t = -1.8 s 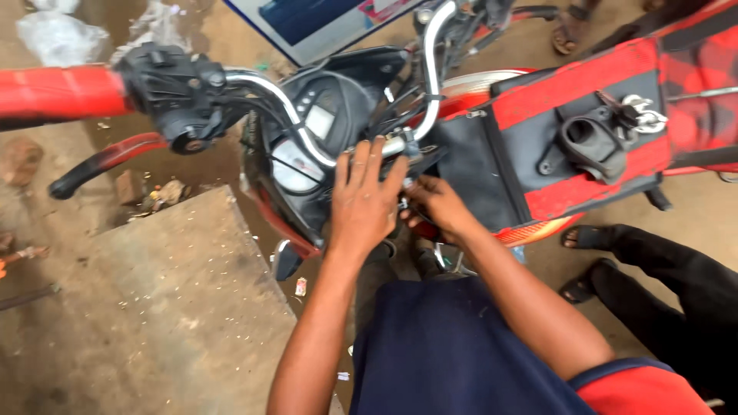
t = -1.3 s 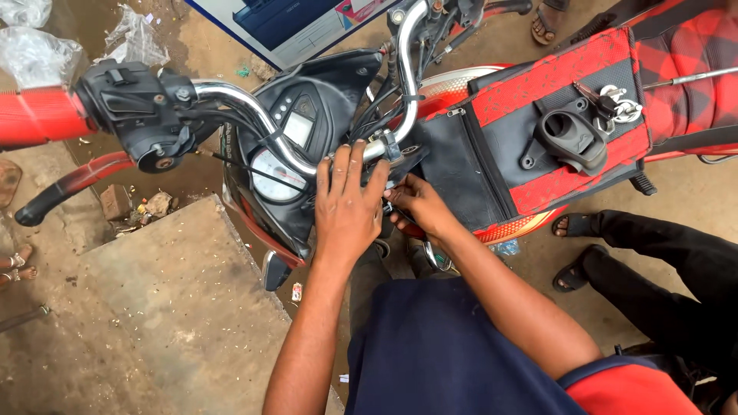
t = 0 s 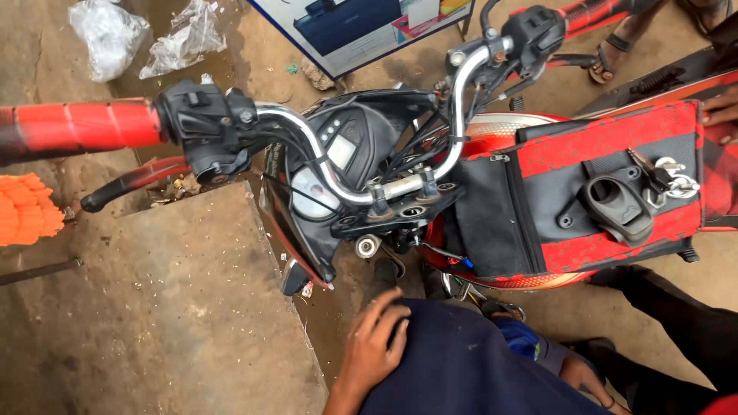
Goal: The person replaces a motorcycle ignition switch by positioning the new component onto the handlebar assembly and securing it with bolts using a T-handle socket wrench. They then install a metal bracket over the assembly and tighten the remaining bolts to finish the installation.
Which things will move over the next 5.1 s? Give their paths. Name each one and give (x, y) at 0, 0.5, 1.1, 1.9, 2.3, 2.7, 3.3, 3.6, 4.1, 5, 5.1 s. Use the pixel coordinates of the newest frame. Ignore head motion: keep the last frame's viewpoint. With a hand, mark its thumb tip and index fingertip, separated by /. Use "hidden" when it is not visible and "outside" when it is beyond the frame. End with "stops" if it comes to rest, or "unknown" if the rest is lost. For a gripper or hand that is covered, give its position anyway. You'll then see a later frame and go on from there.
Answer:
T-handle socket wrench: (718, 269) outside outside (396, 336) (406, 320) (408, 316) (404, 314) (399, 300) (403, 314) (400, 298) (398, 296)
left hand: (405, 321)/(403, 306) (422, 350)/(424, 329) (370, 345)/(388, 335) (382, 250)/(382, 244) (387, 254)/(385, 238) (387, 263)/(386, 243) (409, 331)/(412, 353) (410, 321)/(408, 341) (408, 312)/(409, 330) (403, 297)/(407, 313) (404, 295)/(409, 311)

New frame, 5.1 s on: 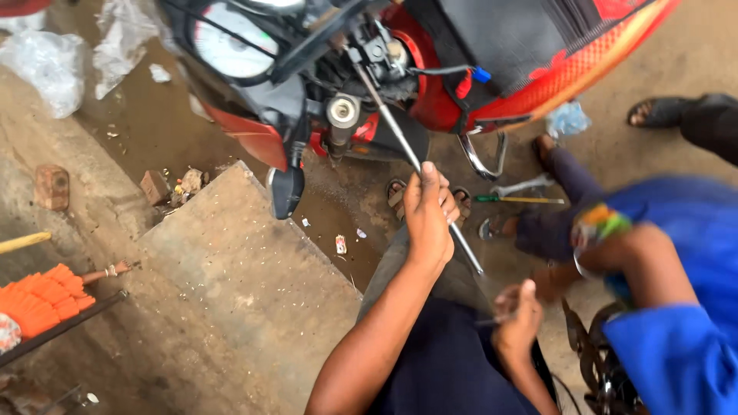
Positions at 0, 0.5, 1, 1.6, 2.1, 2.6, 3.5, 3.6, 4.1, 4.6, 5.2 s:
T-handle socket wrench: (416, 166) (417, 166) (415, 166) (413, 181) (416, 182) (418, 183) (406, 185) (402, 189) (403, 192) (411, 196) (413, 197)
left hand: (424, 163)/(440, 183) (420, 156)/(435, 177) (413, 148)/(427, 168) (405, 148)/(417, 170) (398, 144)/(413, 167) (394, 133)/(409, 156) (381, 131)/(397, 153) (383, 133)/(398, 155) (381, 131)/(396, 152) (384, 133)/(399, 150) (375, 126)/(395, 130)
right hand: (518, 291)/(498, 302) (476, 276)/(496, 247) (532, 271)/(505, 273) (465, 283)/(446, 289) (465, 298)/(447, 290) (460, 292)/(441, 296) (479, 288)/(471, 281) (454, 298)/(469, 279) (466, 298)/(474, 287) (470, 294)/(460, 297) (453, 308)/(482, 290)

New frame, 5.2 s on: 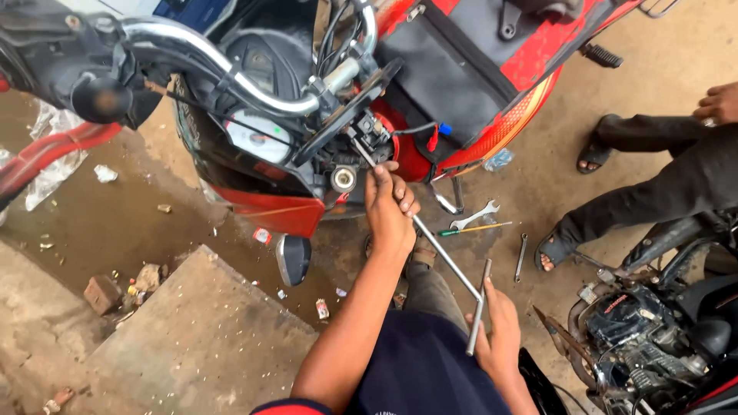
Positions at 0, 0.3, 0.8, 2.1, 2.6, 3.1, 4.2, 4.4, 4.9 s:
T-handle socket wrench: (415, 219) (412, 227) (435, 230) (455, 190) (448, 200) (455, 201) (456, 199) (449, 200) (458, 196)
left hand: (376, 169)/(391, 170) (352, 158)/(373, 159) (397, 166)/(411, 177) (407, 147)/(419, 139) (445, 186)/(476, 202) (450, 180)/(468, 200) (443, 169)/(458, 188) (444, 167)/(458, 186) (433, 165)/(447, 181)
right hand: (470, 303)/(487, 284) (471, 308)/(470, 290) (477, 314)/(476, 288) (505, 241)/(500, 231) (502, 246)/(483, 257) (533, 261)/(516, 274) (517, 273)/(521, 246) (514, 269)/(498, 255) (530, 259)/(535, 283)

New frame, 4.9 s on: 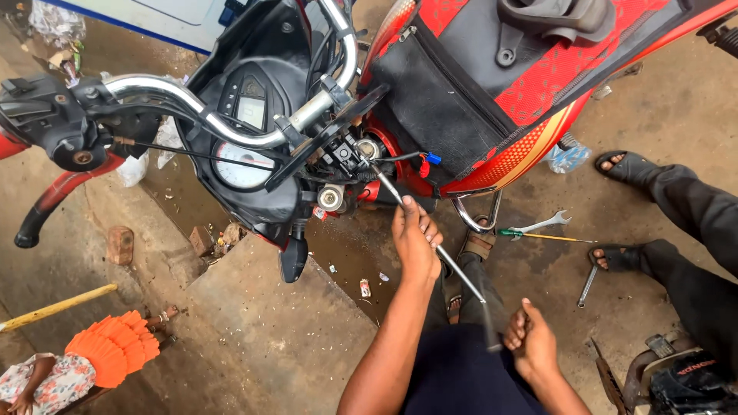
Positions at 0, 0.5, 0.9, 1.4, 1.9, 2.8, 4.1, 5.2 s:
T-handle socket wrench: (426, 233) (430, 224) (430, 232) (432, 234) (427, 230) (432, 230) (431, 240) (448, 239)
chrome handlebar assembly with red grips: (310, 112) (310, 112) (310, 112) (310, 112) (310, 112) (310, 112) (310, 112) (306, 86)
left hand: (406, 198)/(420, 215) (405, 191)/(419, 207) (400, 188)/(416, 202) (399, 190)/(414, 201) (398, 186)/(409, 194) (399, 182)/(410, 188) (401, 178)/(412, 182) (344, 82)/(333, 69)
right hand: (524, 299)/(520, 325) (519, 302)/(507, 324) (488, 311)/(494, 293) (485, 316)/(499, 301) (487, 312)/(476, 310) (493, 307)/(493, 293) (507, 306)/(496, 309) (505, 300)/(496, 274)

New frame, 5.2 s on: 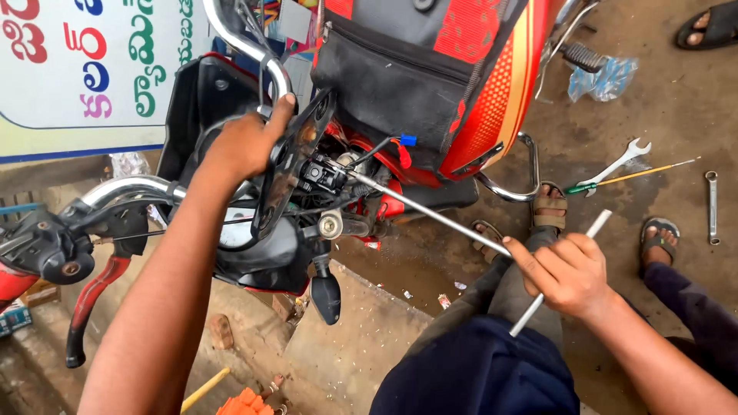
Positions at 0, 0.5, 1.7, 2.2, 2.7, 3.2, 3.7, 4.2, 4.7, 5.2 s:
T-handle socket wrench: (444, 221) (441, 217) (444, 206) (430, 218) (445, 263) (420, 277) (415, 278) (411, 278) (404, 289) (412, 267)
chrome handlebar assembly with red grips: (263, 136) (260, 138) (275, 147) (297, 138) (297, 138) (297, 138) (297, 138) (297, 138) (297, 138) (276, 151)
left hand: (284, 118)/(279, 112) (281, 106)/(264, 141) (286, 122)/(274, 121) (366, 205)/(369, 190) (370, 249)/(385, 234) (332, 251)/(351, 237) (332, 250)/(348, 237) (332, 248)/(347, 236) (334, 282)/(340, 281) (278, 161)/(255, 166)
right hand: (532, 262)/(507, 238) (515, 257)/(507, 240) (516, 250)/(511, 230) (509, 275)/(494, 243) (535, 303)/(523, 283) (497, 315)/(494, 301) (492, 322)/(486, 306) (485, 324)/(480, 307) (480, 315)/(474, 298) (487, 315)/(487, 303)

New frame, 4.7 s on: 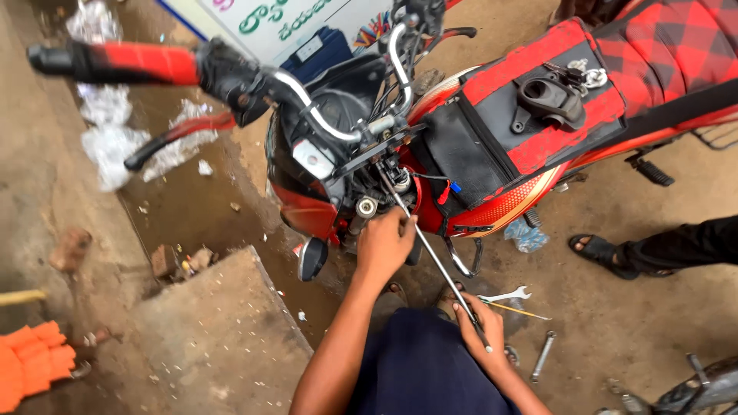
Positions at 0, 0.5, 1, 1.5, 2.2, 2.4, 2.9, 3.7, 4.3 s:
T-handle socket wrench: (430, 250) (429, 248) (428, 252) (427, 244) (419, 255) (408, 258) (403, 263) (403, 260) (425, 249)
chrome handlebar assembly with red grips: (381, 124) (361, 127) (363, 136) (358, 131) (348, 144) (348, 130) (337, 120) (338, 124) (339, 126)
left hand: (409, 205)/(404, 212) (409, 120)/(373, 117) (410, 123)/(379, 130) (410, 116)/(381, 119) (407, 125)/(378, 130) (409, 124)/(376, 129) (399, 116)/(368, 122) stops
right hand: (459, 305)/(458, 293) (466, 306)/(465, 301) (472, 312)/(466, 305) (484, 292)/(464, 302) (472, 304)/(459, 314) (446, 320)/(436, 316) (437, 318)/(432, 314) (433, 317)/(431, 312) (461, 299)/(467, 291)

